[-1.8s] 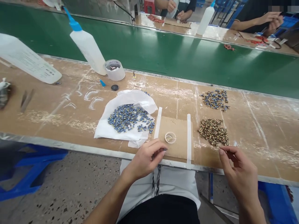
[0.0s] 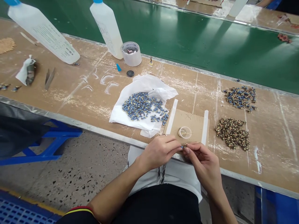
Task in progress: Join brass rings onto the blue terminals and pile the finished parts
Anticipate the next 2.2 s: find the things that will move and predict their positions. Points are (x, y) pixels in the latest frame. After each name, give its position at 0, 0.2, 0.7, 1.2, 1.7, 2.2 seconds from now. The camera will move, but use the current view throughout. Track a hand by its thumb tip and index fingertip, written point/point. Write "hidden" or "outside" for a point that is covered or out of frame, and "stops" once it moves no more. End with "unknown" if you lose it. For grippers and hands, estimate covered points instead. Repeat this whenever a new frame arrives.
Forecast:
small blue terminal: (182, 147) (181, 148) (180, 152) (178, 152) (179, 150) (180, 150)
small brass ring: (185, 146) (184, 146) (183, 150) (180, 150) (181, 147) (183, 148)
left hand: (181, 149)/(179, 150) (180, 148)/(179, 150) (179, 151)/(175, 154) (177, 152)/(174, 155) (179, 152)/(178, 152) (179, 150)/(178, 153)
right hand: (186, 151)/(185, 149) (185, 152)/(184, 151) (183, 153)/(183, 156) (180, 153)/(182, 158) (183, 152)/(182, 151) (185, 153)/(182, 151)

